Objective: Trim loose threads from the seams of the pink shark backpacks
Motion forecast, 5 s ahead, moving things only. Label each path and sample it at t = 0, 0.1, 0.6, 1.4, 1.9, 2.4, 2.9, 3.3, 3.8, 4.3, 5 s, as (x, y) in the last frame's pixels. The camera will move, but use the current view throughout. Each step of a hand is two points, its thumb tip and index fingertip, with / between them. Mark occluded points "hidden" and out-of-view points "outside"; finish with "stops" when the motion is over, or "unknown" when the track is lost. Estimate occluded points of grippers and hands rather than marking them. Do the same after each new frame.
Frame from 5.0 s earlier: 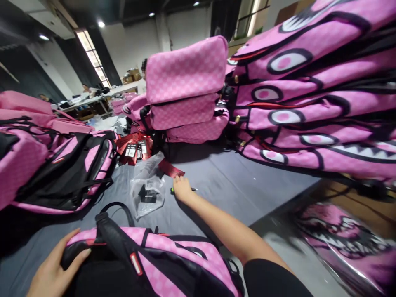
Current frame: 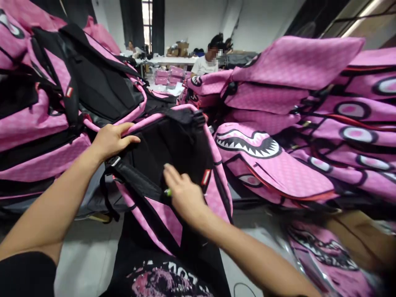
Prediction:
pink shark backpack: (170, 173) (173, 175) (163, 193) (156, 189) (159, 184) (152, 176) (151, 173) (151, 172) (150, 170) (150, 171) (153, 179)
green pen-shaped thread trimmer: (168, 192) (198, 183) (204, 219) (201, 232) (213, 226) (206, 182) (199, 176) (199, 174) (198, 171) (199, 171) (195, 175)
left hand: (137, 138)/(133, 130) (132, 142)/(129, 132) (152, 154)/(149, 148) (187, 179)/(177, 175) (175, 172)/(172, 164) (178, 177)/(176, 175) (177, 172)/(176, 175) (177, 171)/(176, 175) (177, 171)/(176, 175) (177, 172)/(176, 175) (177, 174)/(174, 172)
right hand: (181, 194)/(164, 175) (203, 187)/(198, 162) (198, 211)/(199, 206) (189, 224)/(188, 228) (203, 213)/(201, 208) (190, 174)/(193, 179) (184, 170)/(187, 175) (183, 169)/(187, 174) (183, 169)/(187, 174) (183, 168)/(187, 173) (182, 169)/(183, 174)

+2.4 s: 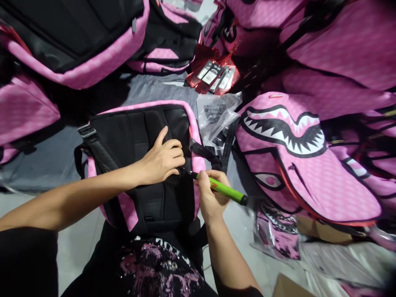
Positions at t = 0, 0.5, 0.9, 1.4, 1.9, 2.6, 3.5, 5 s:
pink shark backpack: (144, 165) (142, 160) (142, 158) (141, 154) (142, 156) (145, 170) (175, 224) (172, 196)
green pen-shaped thread trimmer: (220, 187) (213, 178) (214, 176) (213, 170) (214, 172) (207, 175) (214, 208) (196, 172)
left hand: (181, 170)/(178, 167) (180, 164)/(178, 166) (180, 162)/(178, 165) (180, 162)/(177, 165) (179, 163)/(177, 165) (179, 166)/(176, 162) (177, 168)/(190, 151) (175, 153)/(192, 126)
right hand: (199, 171)/(200, 175) (191, 165)/(193, 170) (190, 163)/(193, 169) (190, 162)/(194, 169) (191, 162)/(194, 169) (188, 162)/(188, 168) (195, 187)/(196, 177) (188, 174)/(184, 167)

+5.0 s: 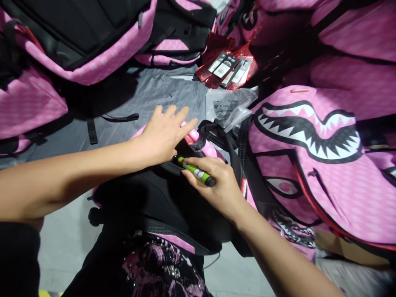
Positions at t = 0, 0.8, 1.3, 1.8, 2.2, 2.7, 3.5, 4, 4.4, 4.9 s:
pink shark backpack: (170, 194) (165, 191) (163, 190) (165, 191) (167, 193) (170, 202) (175, 201) (175, 201) (174, 199) (162, 198)
green pen-shaped thread trimmer: (196, 171) (198, 175) (197, 172) (196, 173) (197, 173) (188, 176) (174, 168) (176, 170) (173, 173) (149, 171)
left hand: (177, 150)/(196, 122) (178, 145)/(195, 123) (178, 146)/(194, 123) (177, 147)/(195, 123) (176, 149)/(195, 123) (154, 160)/(185, 108) (150, 150)/(182, 114) (145, 144)/(181, 117) (138, 145)/(174, 113) (128, 149)/(143, 111)
right hand: (187, 173)/(184, 165) (185, 170)/(184, 165) (187, 173)/(185, 167) (186, 172)/(184, 166) (187, 171)/(184, 165) (177, 173)/(174, 167) (165, 167)/(162, 159) (167, 167)/(165, 159) (164, 172)/(159, 162) (143, 171)/(134, 162)

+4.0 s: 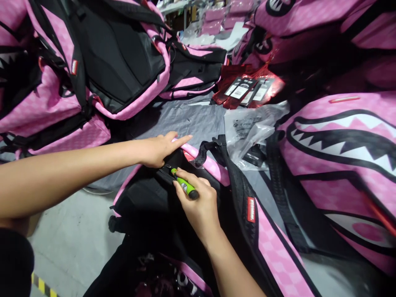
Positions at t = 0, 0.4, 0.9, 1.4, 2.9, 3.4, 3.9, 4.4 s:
pink shark backpack: (186, 219) (184, 216) (173, 213) (170, 210) (172, 202) stops
green pen-shaped thread trimmer: (184, 185) (181, 187) (160, 183) (160, 179) (160, 173) stops
left hand: (160, 161)/(191, 138) (154, 162)/(183, 135) (146, 165)/(159, 135) (148, 163)/(161, 136) (149, 162)/(164, 140) stops
right hand: (177, 181)/(174, 174) (172, 186)/(168, 176) (155, 183)/(149, 175) (155, 179)/(147, 170) (158, 175)/(149, 168) (158, 174)/(151, 165) stops

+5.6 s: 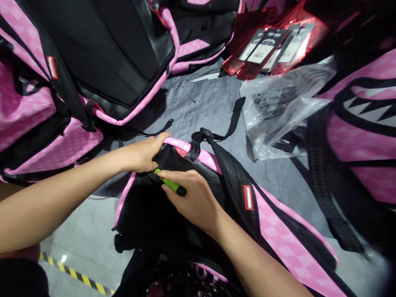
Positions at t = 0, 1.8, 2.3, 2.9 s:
pink shark backpack: (189, 214) (183, 211) (186, 223) (179, 222)
green pen-shaped thread trimmer: (170, 182) (283, 140) (245, 174) (190, 176)
small black card: hidden (270, 135) (202, 166) (174, 178)
left hand: (154, 165)/(168, 135) (155, 162)/(164, 134) (167, 165)/(166, 128) (152, 187)/(143, 159)
right hand: (168, 185)/(156, 176) (276, 142)/(265, 137) (217, 170)/(211, 170) (194, 180)/(180, 177)

